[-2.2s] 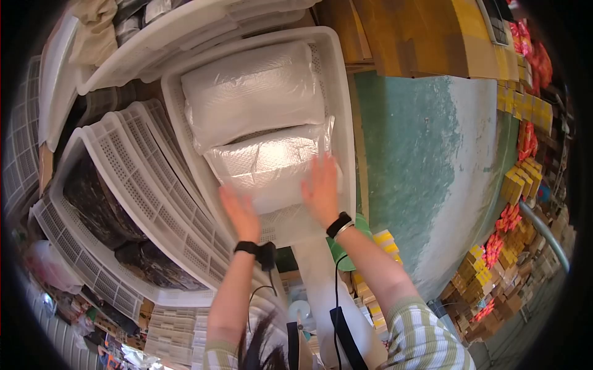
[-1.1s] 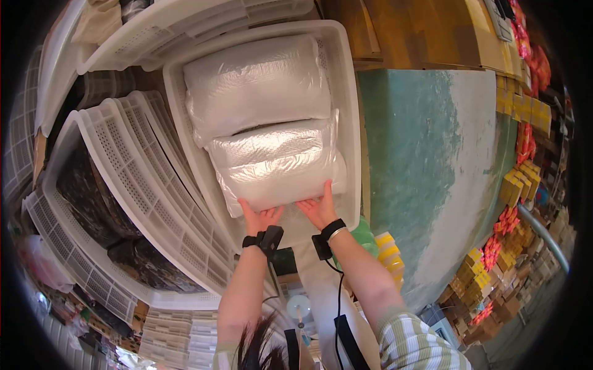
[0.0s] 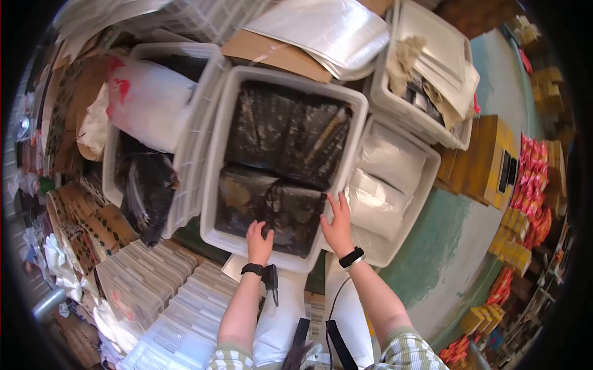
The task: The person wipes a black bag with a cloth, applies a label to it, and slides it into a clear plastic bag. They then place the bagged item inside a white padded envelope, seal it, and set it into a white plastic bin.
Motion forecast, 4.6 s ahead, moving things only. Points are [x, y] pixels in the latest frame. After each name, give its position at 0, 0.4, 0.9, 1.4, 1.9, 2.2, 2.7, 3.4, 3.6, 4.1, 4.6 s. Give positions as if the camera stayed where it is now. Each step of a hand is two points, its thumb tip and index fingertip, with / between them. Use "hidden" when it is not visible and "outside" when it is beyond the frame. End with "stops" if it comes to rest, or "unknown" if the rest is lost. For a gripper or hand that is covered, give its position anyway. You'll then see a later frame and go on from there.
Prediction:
filled black plastic bag: [148, 196] [148, 196] [145, 197] [144, 197] [150, 213] [210, 260] [274, 241] [284, 239] [286, 236] [277, 233] [271, 237]
beige cloth: [405, 63] [405, 63] [405, 63] [405, 63] [405, 63] [405, 63] [405, 63] [405, 63] [403, 59] [295, 278] [278, 232]
left hand: [270, 232]/[263, 223] [181, 219]/[193, 231] [131, 220]/[135, 225] [130, 218]/[139, 218] [136, 240]/[149, 237] [197, 288]/[201, 282] [261, 275]/[271, 271] [268, 273]/[281, 269] [269, 272]/[279, 269] [304, 288]/[305, 268] [262, 259]/[245, 248]
right hand: [325, 216]/[330, 194] [277, 211]/[281, 223] [159, 185]/[182, 181] [158, 183]/[167, 181] [163, 211]/[175, 210] [248, 260]/[260, 255] [298, 222]/[307, 214] [397, 107]/[400, 97] [390, 87]/[393, 86] [317, 280]/[314, 274] [270, 253]/[263, 236]

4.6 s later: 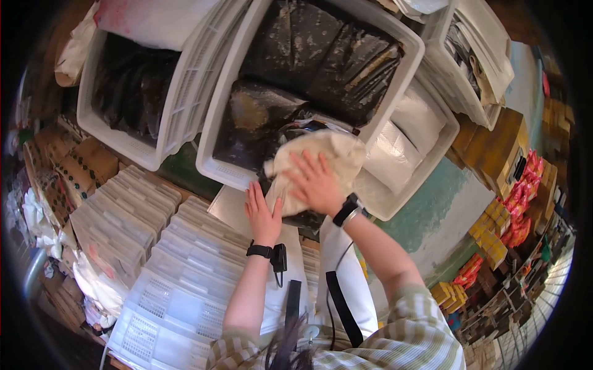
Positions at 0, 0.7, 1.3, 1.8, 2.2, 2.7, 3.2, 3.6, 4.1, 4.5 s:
filled black plastic bag: [301, 171] [300, 168] [291, 181] [305, 178] [309, 170] [316, 166] [309, 164] [309, 163] [312, 168] [334, 170]
beige cloth: [315, 166] [257, 188] [276, 129] [317, 136] [324, 157] [315, 190] [311, 164] [315, 198] [331, 156] [332, 141]
left hand: [278, 199]/[257, 183] [225, 208]/[229, 201] [289, 190]/[257, 169] [273, 165]/[261, 164] [273, 164]/[262, 163] [272, 159]/[263, 161] [266, 163]/[267, 158] [279, 159]/[276, 161] [301, 195]/[279, 174] [334, 215]/[311, 186]
right hand: [292, 192]/[287, 170] [251, 215]/[246, 199] [270, 143]/[271, 119] [292, 151]/[304, 129] [308, 182]/[307, 161] [303, 217]/[313, 199] [281, 189]/[280, 162] [305, 234]/[300, 218] [325, 180]/[338, 160] [336, 163]/[358, 128]

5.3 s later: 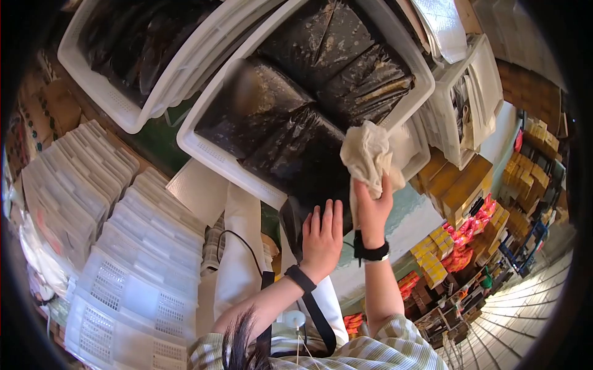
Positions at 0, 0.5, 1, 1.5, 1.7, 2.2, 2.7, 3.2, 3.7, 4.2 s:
filled black plastic bag: [322, 196] [316, 209] [337, 195] [347, 196] [344, 195] [347, 198] [355, 183] [313, 164] [319, 155] [365, 168]
beige cloth: [369, 159] [336, 177] [328, 205] [338, 194] [311, 209] [321, 220] [326, 182] [244, 153] [277, 190] [339, 239]
left hand: [337, 232]/[339, 204] [295, 224]/[294, 222] [332, 211]/[325, 180] [357, 176]/[355, 150] [313, 201]/[307, 179] [340, 232]/[326, 192] [352, 200]/[347, 146] [276, 150]/[264, 132] [304, 217]/[315, 205] [352, 235]/[356, 242]
right hand: [360, 181]/[377, 170] [302, 226]/[306, 205] [372, 204]/[379, 185] [381, 184]/[375, 172] [386, 183]/[380, 169] [378, 185]/[379, 169] [389, 187]/[373, 166] [313, 197]/[321, 175] [342, 196]/[348, 177] [318, 240]/[319, 222]

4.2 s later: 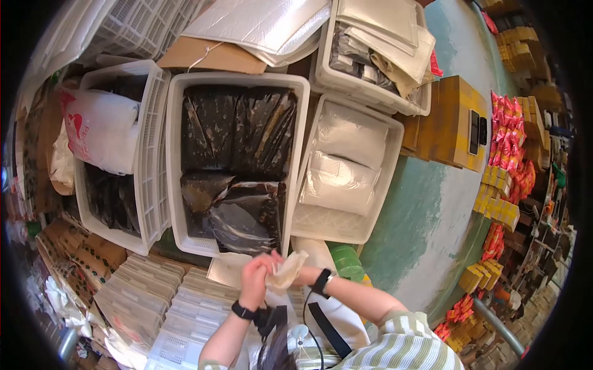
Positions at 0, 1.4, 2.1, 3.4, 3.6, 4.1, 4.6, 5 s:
filled black plastic bag: [247, 217] [251, 225] [240, 233] [247, 225] stops
beige cloth: [284, 272] [366, 36] stops
left hand: [268, 269]/[270, 274] [249, 244]/[224, 228] [227, 266]/[229, 260] [288, 330]/[291, 325] [288, 331]/[291, 326] [285, 333]/[288, 332] stops
right hand: [273, 278]/[262, 265] [318, 121]/[319, 113] [190, 212]/[196, 211] [267, 314]/[265, 312] [275, 324]/[275, 321] [282, 337]/[283, 333] stops

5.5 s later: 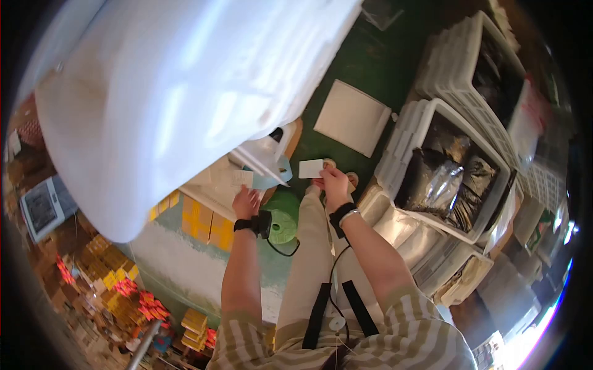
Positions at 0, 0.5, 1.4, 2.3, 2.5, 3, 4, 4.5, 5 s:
small white label: [311, 168] [399, 188] [434, 189] stops
blue label backing strip: [261, 180] [294, 171] stops
left hand: [245, 185]/[248, 187] [398, 192]/[402, 189] [449, 179]/[454, 174] [424, 205]/[440, 194] [431, 208]/[446, 191] [431, 213]/[446, 196] [423, 201]/[442, 192] [422, 196]/[438, 187] [448, 187]/[458, 178]
right hand: [321, 171]/[319, 171] [413, 194]/[408, 192] [439, 195]/[436, 196] [435, 214]/[432, 211] [434, 217]/[431, 214] [429, 218]/[426, 214] [434, 205]/[440, 200] [436, 204]/[442, 201] [457, 203]/[462, 199]

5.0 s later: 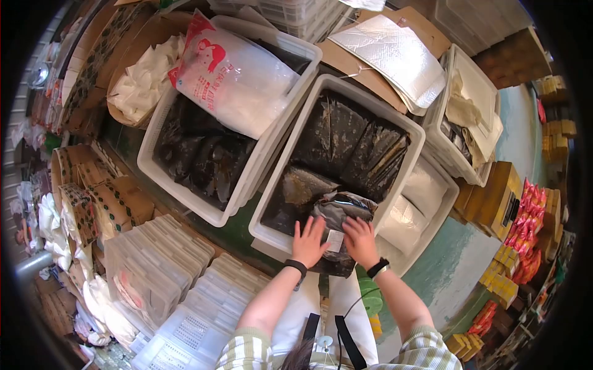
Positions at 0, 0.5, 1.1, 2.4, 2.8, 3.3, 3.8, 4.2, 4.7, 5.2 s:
clear plastic bag: hidden hidden [258, 112] [349, 245] [342, 241] [345, 240] [318, 226] stops
flat white padded envelope: [272, 250] [272, 250] [272, 250] [272, 250] [272, 250] [272, 250] [272, 250] [272, 250] [271, 239] [259, 263]
left hand: [328, 243]/[322, 221] [249, 142]/[227, 124] [229, 128]/[241, 130] [362, 283]/[352, 254] [337, 291]/[337, 285] [312, 299]/[316, 295] [271, 277]/[270, 278] [287, 256]/[276, 265] [291, 248]/[288, 258] [286, 265]/[280, 267]
right hand: [346, 237]/[344, 225] [256, 130]/[243, 114] [249, 136]/[244, 133] [404, 249]/[402, 258] [348, 309]/[348, 283] [356, 240]/[355, 232] [320, 279]/[312, 271] [292, 277]/[290, 273] [297, 273]/[296, 269] [307, 272]/[308, 268]

